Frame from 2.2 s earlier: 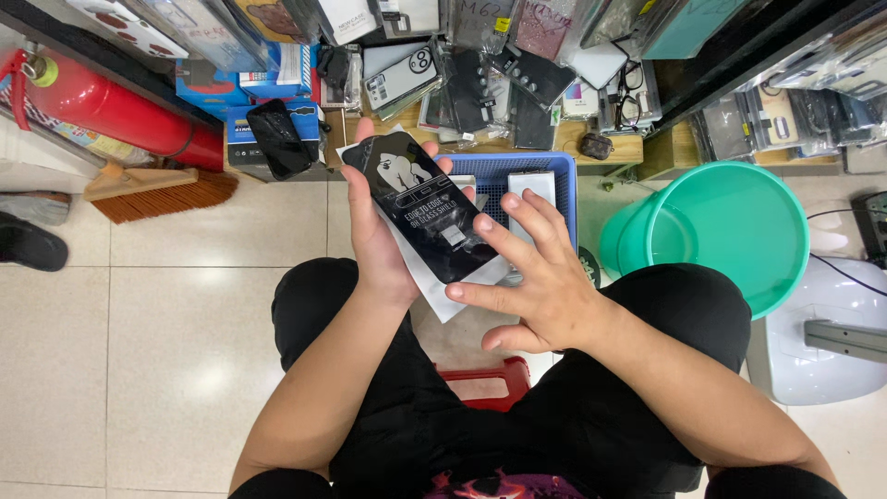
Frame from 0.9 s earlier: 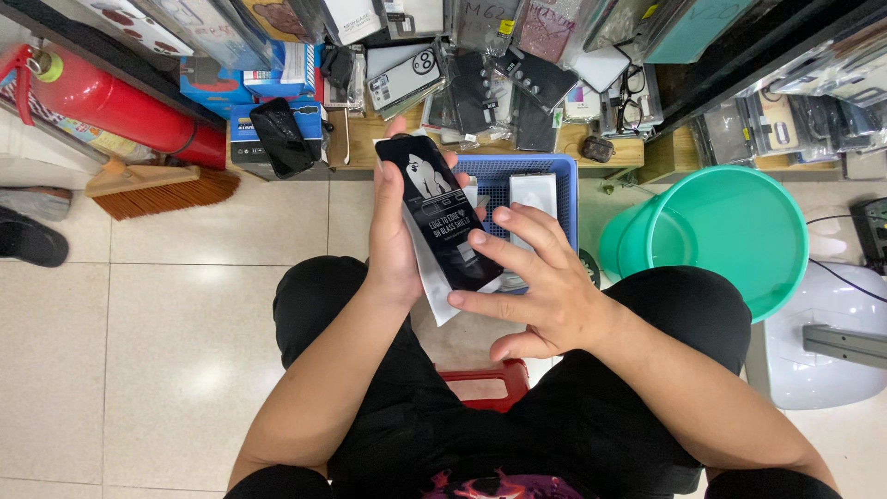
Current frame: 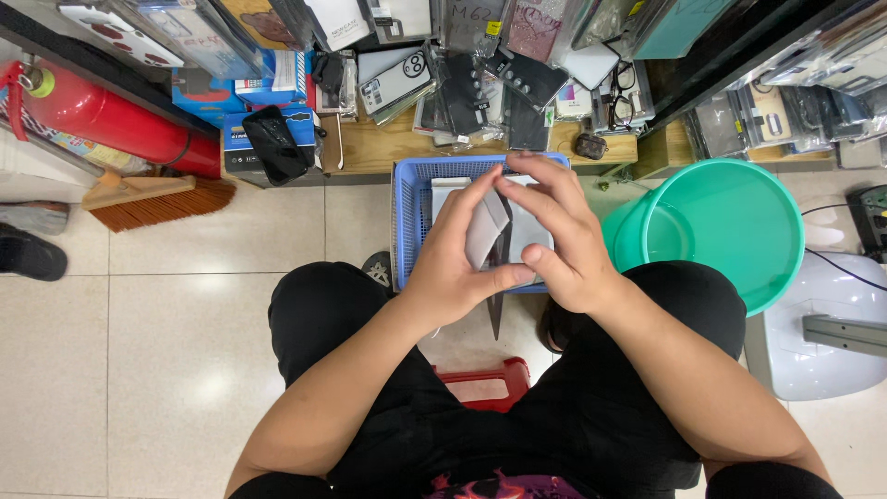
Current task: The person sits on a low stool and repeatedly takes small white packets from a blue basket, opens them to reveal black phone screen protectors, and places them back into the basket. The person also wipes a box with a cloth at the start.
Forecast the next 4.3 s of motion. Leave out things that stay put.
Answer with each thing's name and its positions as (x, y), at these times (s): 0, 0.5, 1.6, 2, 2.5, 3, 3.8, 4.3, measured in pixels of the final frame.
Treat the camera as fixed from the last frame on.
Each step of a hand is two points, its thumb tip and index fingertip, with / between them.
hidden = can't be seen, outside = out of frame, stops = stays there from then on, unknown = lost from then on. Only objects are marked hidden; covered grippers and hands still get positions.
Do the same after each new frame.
black glass screen protector: (500, 256) (523, 238) (559, 216) (559, 215) (555, 216) (551, 224) (602, 178) (588, 176)
white paper sleeve: (481, 238) (469, 227) (469, 244) (466, 243) (462, 241) (475, 244) (472, 219) (473, 226)
left hand: (534, 274)/(494, 164) (495, 231)/(457, 145) (485, 207)/(496, 158) (488, 197)/(492, 155) (457, 182)/(472, 164) (465, 199)/(467, 182) (474, 208)/(480, 204) (489, 219)/(493, 210)
right hand: (526, 254)/(500, 184) (561, 185)/(501, 173) (640, 154)/(508, 184) (638, 145)/(499, 182) (620, 149)/(507, 184) (615, 171)/(510, 186) (684, 149)/(662, 117) (670, 142)/(642, 125)

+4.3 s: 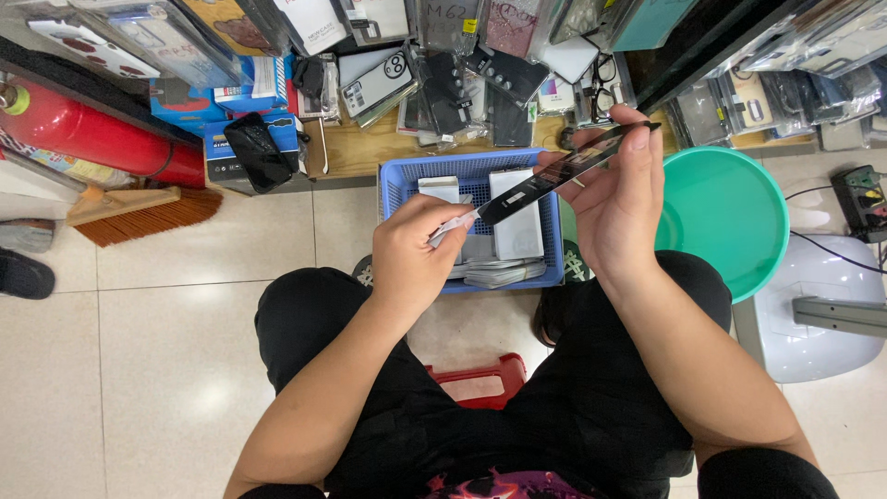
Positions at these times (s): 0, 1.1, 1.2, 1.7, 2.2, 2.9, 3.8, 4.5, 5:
black glass screen protector: (563, 172) (481, 211) (476, 209) hidden hidden hidden hidden hidden hidden
white paper sleeve: (452, 226) (472, 276) (470, 277) (469, 274) (477, 264) (430, 236) (495, 241) (464, 269) (417, 229)
left hand: (468, 219)/(471, 209) (477, 225)/(474, 236) (480, 218)/(476, 232) (475, 211)/(476, 211) (489, 229)/(478, 232) (379, 173)/(388, 209) (483, 229)/(464, 248) (466, 209)/(467, 220) (347, 151)/(392, 163)
right hand: (639, 135)/(613, 119) (496, 221)/(495, 155) (485, 235)/(480, 177) (481, 237)/(473, 199) (492, 225)/(486, 203) (433, 316)/(439, 328) (524, 187)/(515, 210) (496, 201)/(495, 214) (445, 262)/(441, 269)

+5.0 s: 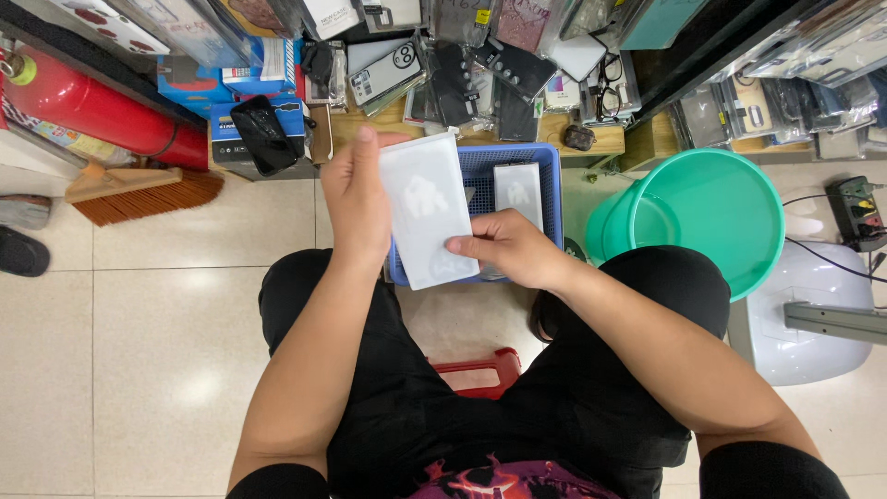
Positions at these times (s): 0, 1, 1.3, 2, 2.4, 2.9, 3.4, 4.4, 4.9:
left hand: (365, 125)/(408, 140) (388, 138)/(391, 127) (400, 144)/(406, 135) (395, 144)/(403, 139) (404, 142)/(411, 139) (399, 150)/(407, 143) (411, 158)/(416, 151) (421, 177)/(429, 169) (415, 178)/(421, 171)
right hand: (454, 243)/(450, 251) (447, 234)/(457, 221) (458, 233)/(463, 233) (447, 232)/(450, 203) (456, 235)/(459, 217) (500, 213)/(543, 189) (503, 217)/(550, 190) stops

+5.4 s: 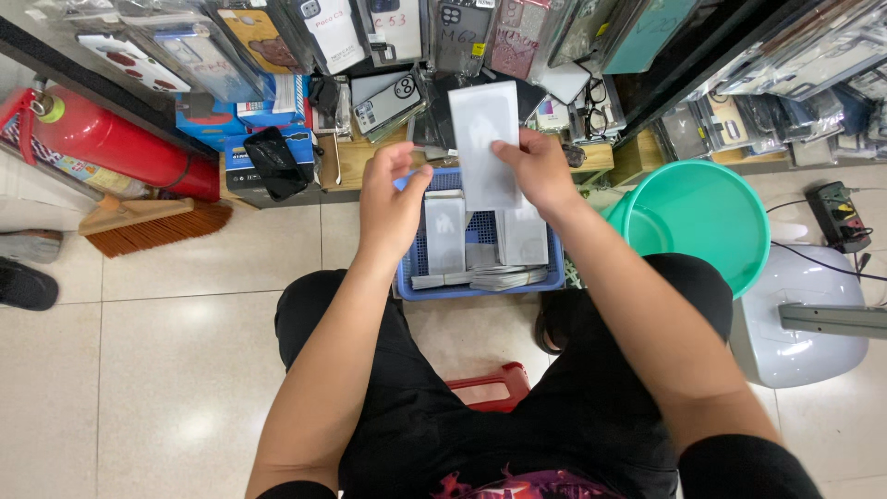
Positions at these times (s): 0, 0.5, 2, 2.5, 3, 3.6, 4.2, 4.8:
white paper sleeve: (488, 146) (524, 51) (548, 50) outside (609, 82) (578, 178) (598, 101) (539, 111)
black glass screen protector: hidden hidden (473, 83) (549, 142) (549, 167) (601, 131) (526, 195) (495, 210)
left hand: (427, 168)/(410, 148) (487, 104)/(515, 107) (497, 140)/(513, 138) (552, 184)/(572, 199) (536, 212)/(555, 226) (532, 236)/(551, 247) (502, 175)/(563, 194) (452, 166)/(537, 186)
right hand: (489, 147)/(493, 148) (482, 213)/(480, 228) (484, 220)/(488, 235) (588, 141)/(514, 99) (590, 114)/(521, 103) (694, 47)/(613, 38) (587, 95)/(504, 109) (547, 136)/(508, 106)

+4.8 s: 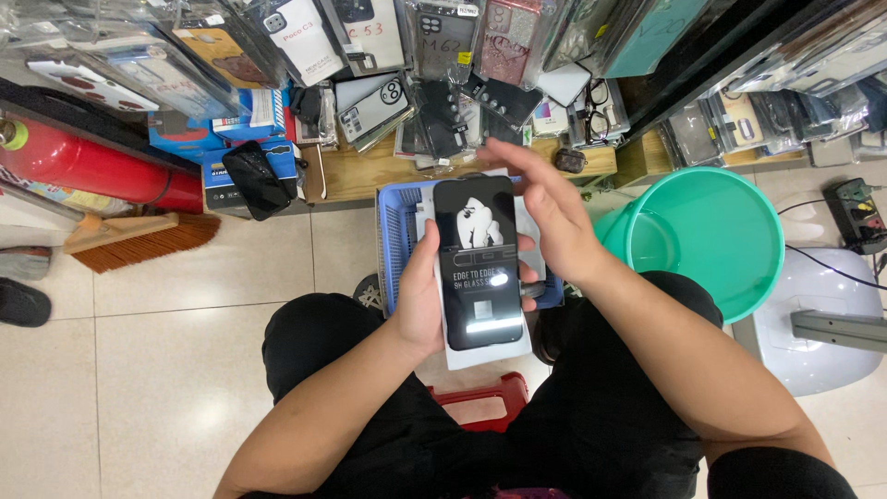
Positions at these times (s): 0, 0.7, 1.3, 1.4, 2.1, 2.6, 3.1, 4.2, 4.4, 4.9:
white paper sleeve: (482, 288) (446, 275) (396, 267) (402, 267) (457, 271) (431, 262) (456, 270) (461, 269) (469, 266) (456, 262)
black glass screen protector: (478, 262) (457, 272) (399, 253) (403, 250) (470, 270) (442, 249) (465, 267) (476, 279) (484, 285) (471, 273)
left hand: (428, 216)/(525, 232) (408, 224)/(474, 211) (330, 214)/(434, 209) (336, 213)/(442, 212) (427, 231)/(510, 247) (388, 212)/(469, 218) (416, 229)/(502, 247) (445, 238)/(513, 268) (457, 244)/(517, 282) (432, 247)/(500, 239)
right hand: (532, 189)/(491, 144) (488, 297)/(450, 210) (462, 428)/(406, 361) (464, 428)/(408, 362) (518, 266)/(468, 204) (466, 376)/(421, 305) (501, 285)/(457, 214) (491, 318)/(449, 246) (502, 294)/(471, 215) (518, 263)/(493, 180)

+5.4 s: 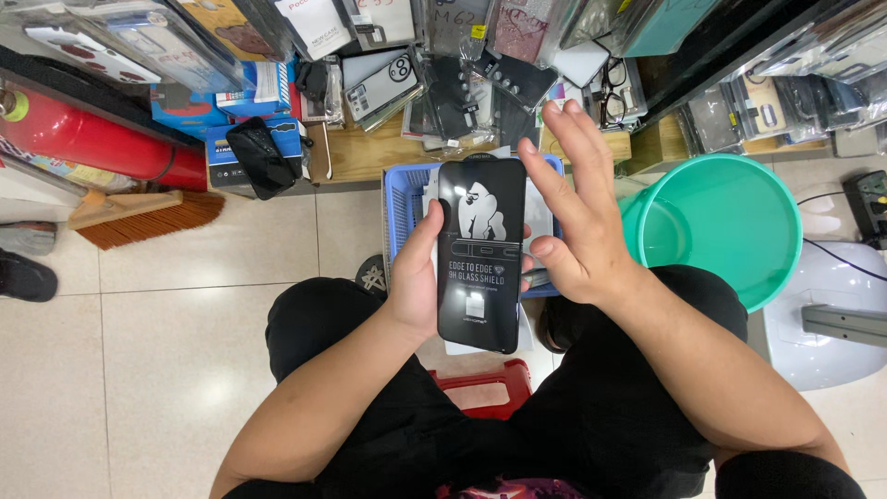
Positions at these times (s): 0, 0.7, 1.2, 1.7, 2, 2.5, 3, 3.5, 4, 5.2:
white paper sleeve: (478, 261) (414, 226) (387, 217) (396, 219) (393, 216) (395, 215) (438, 228) (477, 225) (479, 224) (455, 226)
black glass screen protector: (480, 252) (400, 197) (375, 190) (385, 199) (382, 201) (412, 207) (469, 241) (496, 246) (511, 241) (556, 218)
left hand: (435, 203)/(515, 217) (342, 167)/(408, 140) (306, 165)/(375, 126) (310, 172)/(392, 135) (303, 171)/(404, 135) (356, 179)/(425, 152) (461, 231)/(432, 137) (525, 291)/(470, 154) (521, 271)/(460, 157) (463, 211)/(460, 161)
right hand: (545, 249)/(520, 149) (506, 324)/(454, 239) (492, 352)/(439, 279) (504, 338)/(452, 270) (516, 336)/(465, 257) (498, 375)/(443, 303) (514, 326)/(460, 258) (549, 273)/(504, 201) (543, 226)/(520, 142) (629, 161)/(536, 130)

